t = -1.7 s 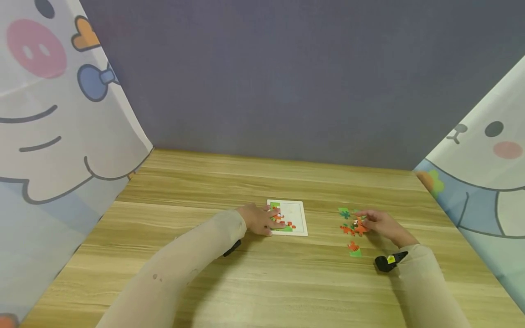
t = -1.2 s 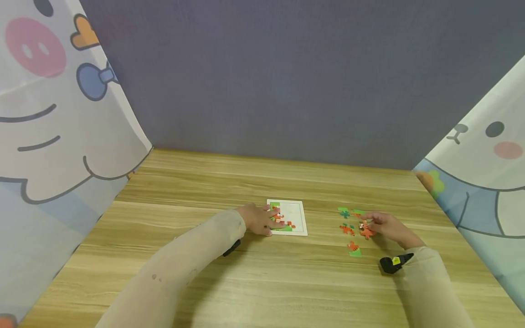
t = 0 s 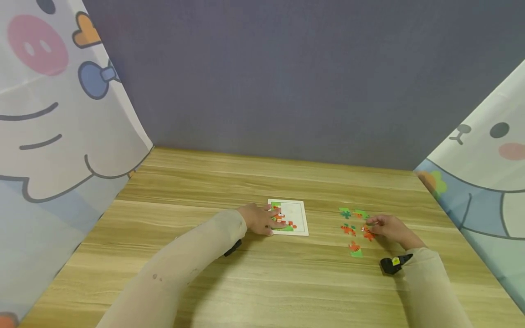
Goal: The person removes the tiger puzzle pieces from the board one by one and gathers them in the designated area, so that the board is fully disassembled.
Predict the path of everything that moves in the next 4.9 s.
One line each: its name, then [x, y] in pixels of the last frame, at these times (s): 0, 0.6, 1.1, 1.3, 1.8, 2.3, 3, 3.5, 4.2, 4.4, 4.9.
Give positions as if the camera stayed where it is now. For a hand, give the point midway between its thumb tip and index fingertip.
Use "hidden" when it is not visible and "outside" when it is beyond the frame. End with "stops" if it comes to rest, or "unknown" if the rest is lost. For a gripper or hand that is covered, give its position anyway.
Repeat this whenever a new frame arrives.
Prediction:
right hand: [372, 231] [346, 220] [315, 221] [304, 224] [295, 227] [292, 229] stops

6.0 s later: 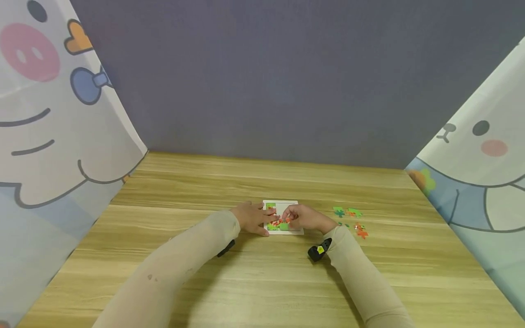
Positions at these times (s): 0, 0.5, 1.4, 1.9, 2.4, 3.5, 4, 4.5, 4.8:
green and orange edge puzzle piece: [283, 224] [289, 222] [312, 221] [328, 222] [347, 227] [369, 241] [368, 245] stops
right hand: [286, 227] [293, 226] [316, 223] [333, 225] [353, 229] [377, 241] [377, 245] stops

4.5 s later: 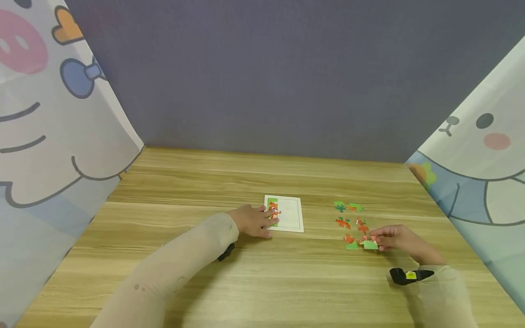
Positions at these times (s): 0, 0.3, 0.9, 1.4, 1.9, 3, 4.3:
right hand: [377, 241] [375, 240] [376, 242] [378, 242] [353, 230] [298, 207] [278, 208]

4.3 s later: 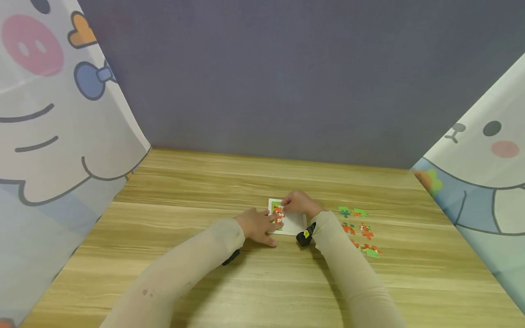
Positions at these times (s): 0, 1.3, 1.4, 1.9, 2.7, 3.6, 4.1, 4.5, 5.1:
green and orange corner puzzle piece: [276, 205] [276, 205] [276, 205] [277, 207] [275, 207] [277, 203] [290, 200] [303, 198] [326, 197]
right hand: [282, 211] [280, 209] [278, 211] [281, 210] [277, 208] [279, 207] [293, 204] [306, 202] [330, 201]

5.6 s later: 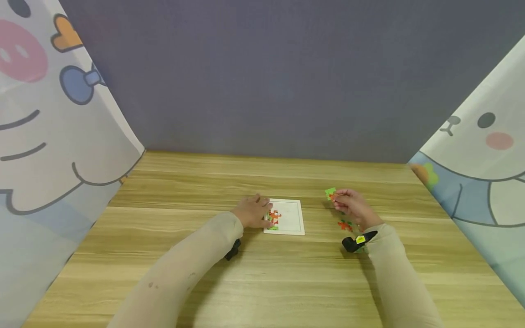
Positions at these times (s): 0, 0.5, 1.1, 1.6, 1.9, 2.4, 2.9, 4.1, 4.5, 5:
green and orange corner puzzle piece: [331, 194] [347, 197] [361, 201] [373, 204] [374, 205] [375, 207] [375, 208] [375, 212] stops
right hand: [337, 197] [353, 200] [369, 204] [380, 207] [383, 209] [381, 211] [381, 214] [384, 218] [381, 213] [331, 203]

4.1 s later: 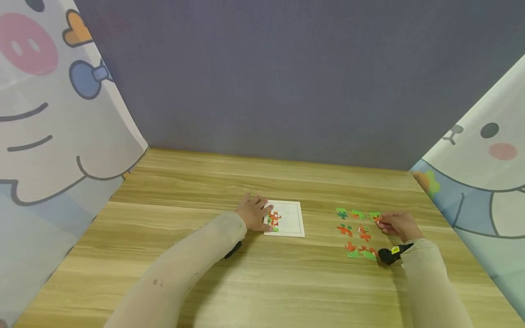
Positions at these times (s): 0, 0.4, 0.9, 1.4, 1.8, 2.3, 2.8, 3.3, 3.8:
right hand: [385, 223] [381, 219] [332, 206] [294, 213] [280, 218] stops

